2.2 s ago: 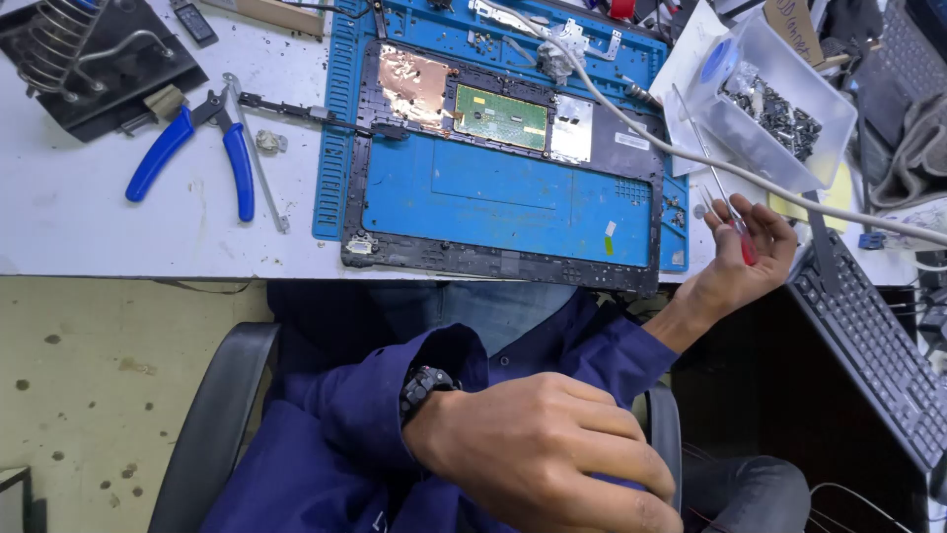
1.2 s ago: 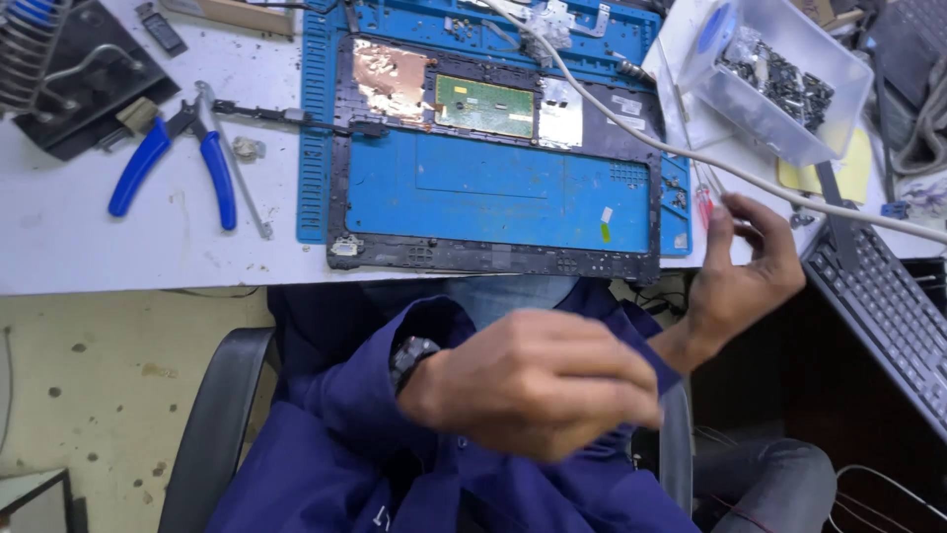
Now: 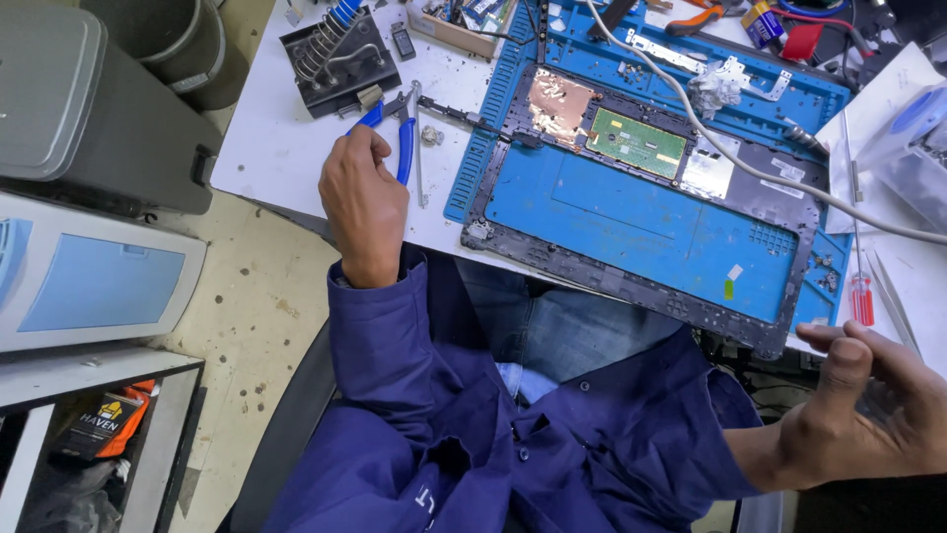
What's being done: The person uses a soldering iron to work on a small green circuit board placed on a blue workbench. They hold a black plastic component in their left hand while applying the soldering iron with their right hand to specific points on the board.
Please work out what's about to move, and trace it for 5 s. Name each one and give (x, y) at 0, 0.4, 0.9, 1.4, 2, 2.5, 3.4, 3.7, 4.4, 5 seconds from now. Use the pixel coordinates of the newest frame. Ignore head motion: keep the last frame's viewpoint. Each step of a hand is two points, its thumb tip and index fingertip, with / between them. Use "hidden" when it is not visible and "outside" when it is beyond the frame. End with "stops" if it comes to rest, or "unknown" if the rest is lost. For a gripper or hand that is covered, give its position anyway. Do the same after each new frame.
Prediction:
blue soldering iron: (342, 15) (342, 15) outside outside (616, 210) (614, 282) (705, 359) (820, 338) (841, 329) (773, 271)
black plastic strip: (611, 16) (611, 16) (611, 16) (611, 16) (611, 16) (611, 16) (611, 16) (611, 16) (569, 90) (619, 161)
left hand: (370, 170)/(382, 158) (394, 126)/(385, 107) outside outside (590, 228)/(602, 205) (596, 301)/(602, 266) (643, 187)/(684, 122) (637, 141)/(646, 103) (542, 89)/(555, 92) (565, 127)/(589, 125)
right hand: (857, 333)/(856, 326) (844, 326)/(850, 323) (819, 320)/(821, 318) (819, 328)/(822, 321) (640, 283)/(644, 226) (642, 252)/(612, 256) (747, 340)/(709, 339) (836, 343)/(851, 319) (880, 318)/(846, 306) (761, 269)/(775, 260)

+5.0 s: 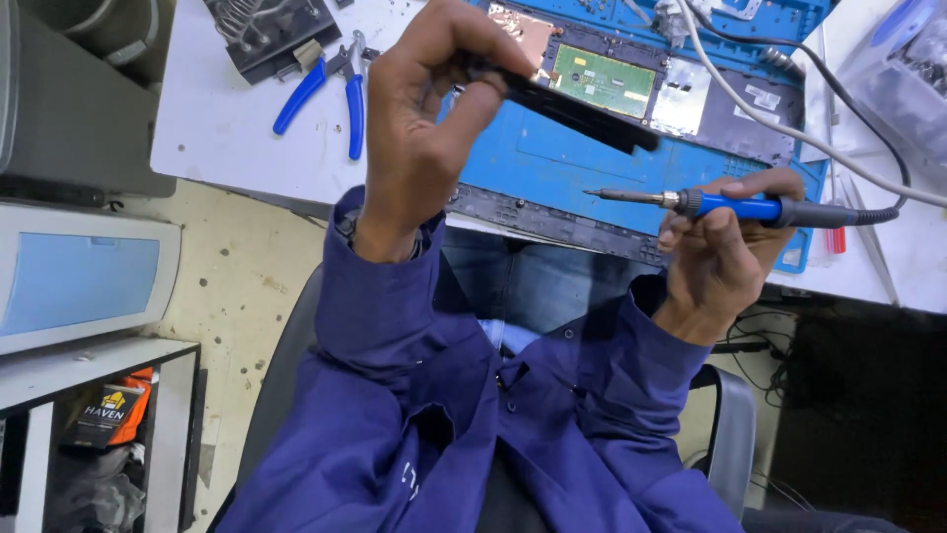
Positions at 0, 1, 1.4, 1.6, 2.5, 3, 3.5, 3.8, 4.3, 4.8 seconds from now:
blue soldering iron: (732, 209) (756, 70) (694, 23) (685, 43) (746, 24) (760, 16) (709, 12) (697, 40) (688, 61) (693, 85)
black plastic strip: (559, 107) (542, 9) (535, 5) outside outside outside outside outside outside outside
left hand: (495, 74)/(519, 70) outside outside outside outside outside outside (554, 31)/outside (543, 33)/outside (551, 25)/(551, 7)
right hand: (720, 208)/(736, 197) (707, 103)/(710, 87) (647, 47)/(668, 30) (642, 55)/(637, 37) (696, 28)/(701, 10) (722, 9)/(729, 10) (678, 9)/(666, 20) (663, 47)/(670, 40) (643, 73)/(658, 56) (647, 89)/(662, 80)

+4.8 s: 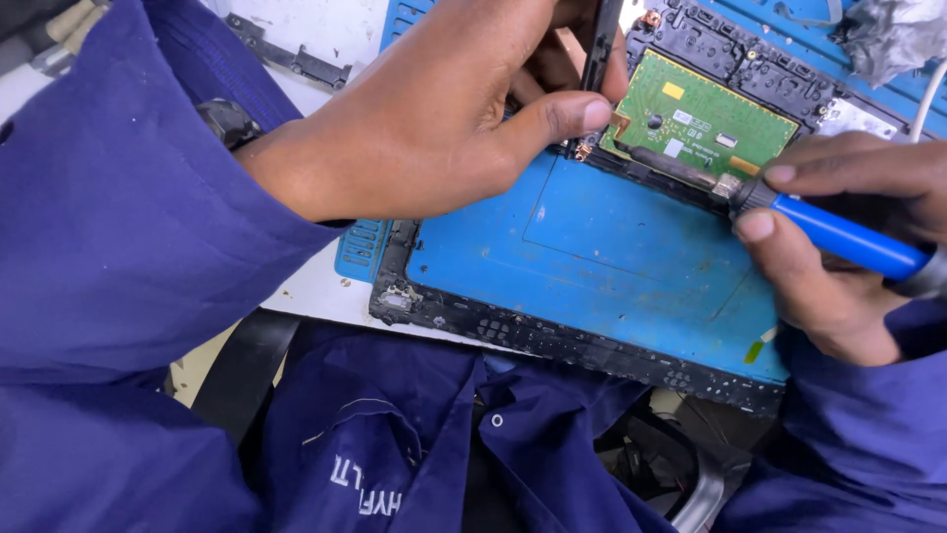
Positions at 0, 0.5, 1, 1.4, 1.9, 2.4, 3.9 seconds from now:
blue soldering iron: (832, 234) (820, 237) (773, 364) (743, 323) (719, 307) (705, 310) (710, 302)
black plastic strip: (602, 44) (612, 29) outside outside outside outside (590, 6)
left hand: (603, 102)/(613, 74) (621, 85)/(635, 34) (614, 35)/outside (626, 40)/outside (607, 51)/outside (610, 54)/outside (598, 52)/(592, 36)
right hand: (745, 200)/(778, 184) (732, 219)/(770, 178) (694, 312)/(718, 278) (670, 274)/(704, 249) (655, 272)/(697, 235) (652, 278)/(686, 224) (653, 261)/(683, 229)

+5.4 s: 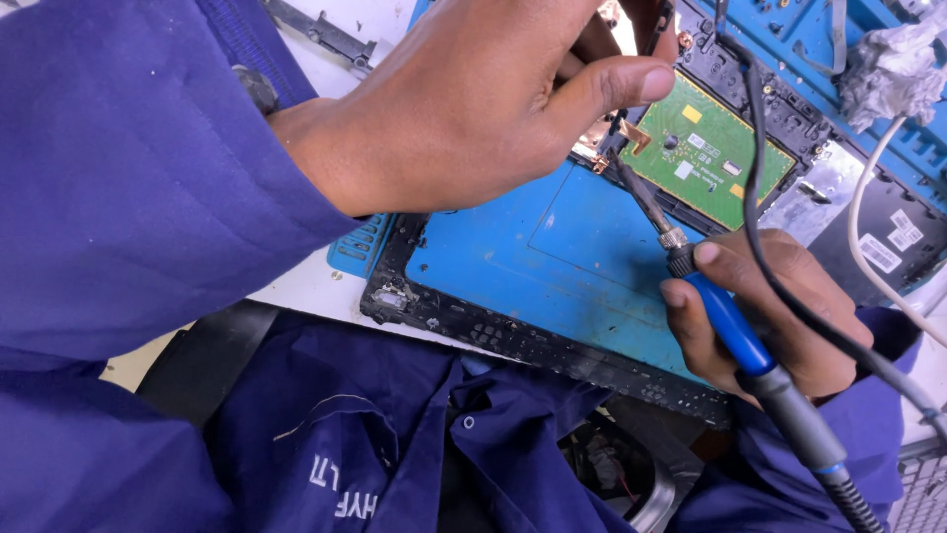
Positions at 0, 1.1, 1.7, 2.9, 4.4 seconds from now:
blue soldering iron: (732, 326) (734, 320) (748, 318) (858, 246) (811, 265)
black plastic strip: (657, 33) (659, 41) (653, 46) outside (660, 50)
left hand: (652, 83)/(651, 28) (661, 73)/(662, 65) (657, 79)/(656, 71) (692, 83)/outside (676, 79)/(671, 61)
right hand: (676, 289)/(700, 249) (675, 277)/(701, 247) (689, 279)/(712, 244) (793, 229)/(805, 191) (748, 223)/(778, 220)

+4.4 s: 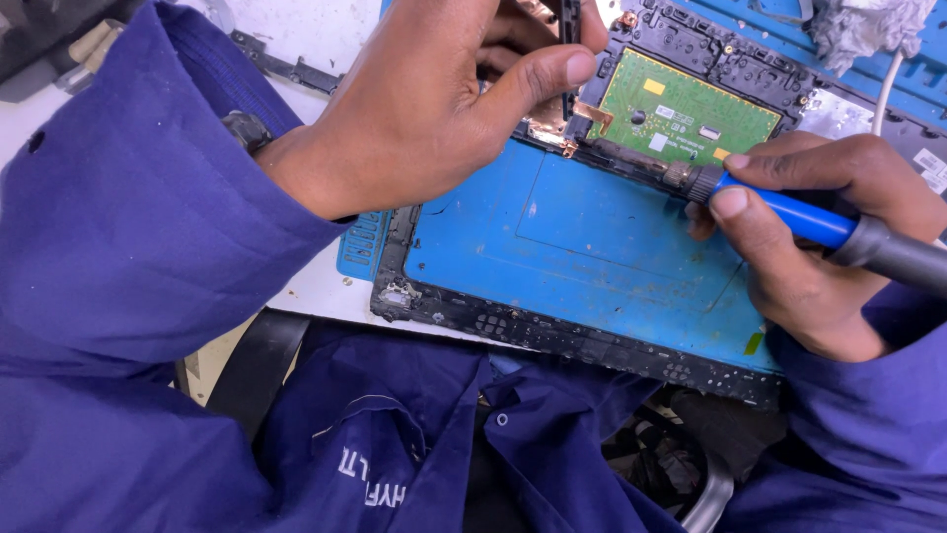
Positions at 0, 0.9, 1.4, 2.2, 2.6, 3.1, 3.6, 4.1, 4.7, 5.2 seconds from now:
blue soldering iron: (792, 216) (796, 213) (795, 211) (795, 212) (798, 218) (793, 214) (795, 217) (824, 218) (802, 208) (805, 225)
black plastic strip: (570, 33) (571, 33) (571, 36) (569, 36) (572, 41) (572, 46) (569, 46) (489, 243) (696, 243) (681, 255)
left hand: (590, 55)/(583, 40) (589, 55)/(590, 43) (593, 57)/(591, 45) (588, 61)/(588, 44) (589, 33)/(588, 20) (594, 34)/(581, 33) (592, 35)/(580, 39) (596, 156)/(636, 186) (756, 228)/(815, 164) (762, 207)/(829, 150)
right hand: (720, 183)/(752, 176) (718, 182)/(755, 175) (716, 179)/(753, 169) (714, 185)/(727, 150) (713, 186)/(721, 158) (711, 179)/(719, 159) (713, 184)/(720, 161) (774, 219)/(753, 165) (775, 203)/(780, 160) (779, 202)/(785, 171)

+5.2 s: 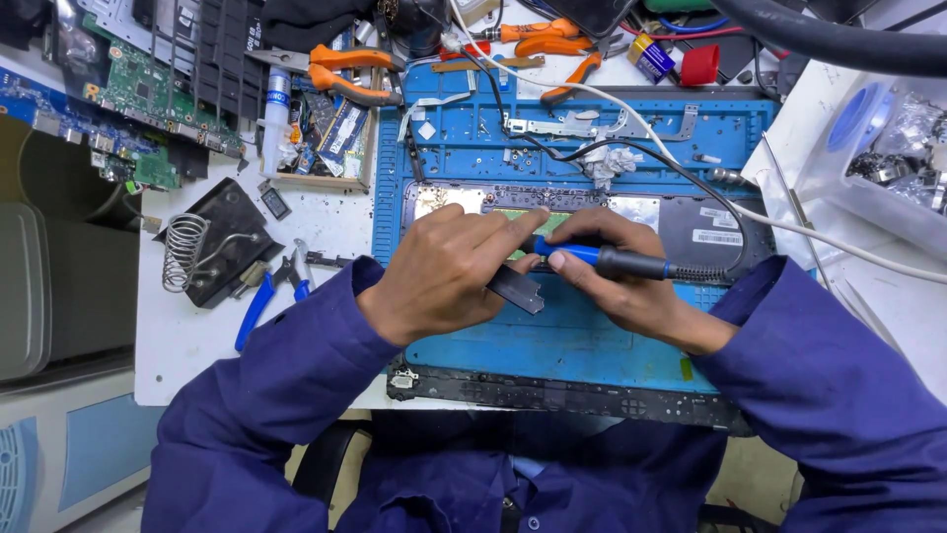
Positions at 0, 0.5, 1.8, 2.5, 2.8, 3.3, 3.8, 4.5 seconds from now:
left hand: (530, 249)/(542, 218) (536, 259)/(543, 214) (530, 255)/(544, 230) (531, 254)/(539, 237) (515, 270)/(545, 217) (494, 261)/(535, 235) (521, 254)/(536, 240) (532, 258)/(536, 240)
right hand: (553, 247)/(548, 233) (559, 253)/(556, 241) (558, 255)/(556, 245) (556, 255)/(555, 250) (555, 257)/(553, 247) (555, 257)/(553, 247) (555, 251)/(555, 243) (559, 257)/(558, 251)

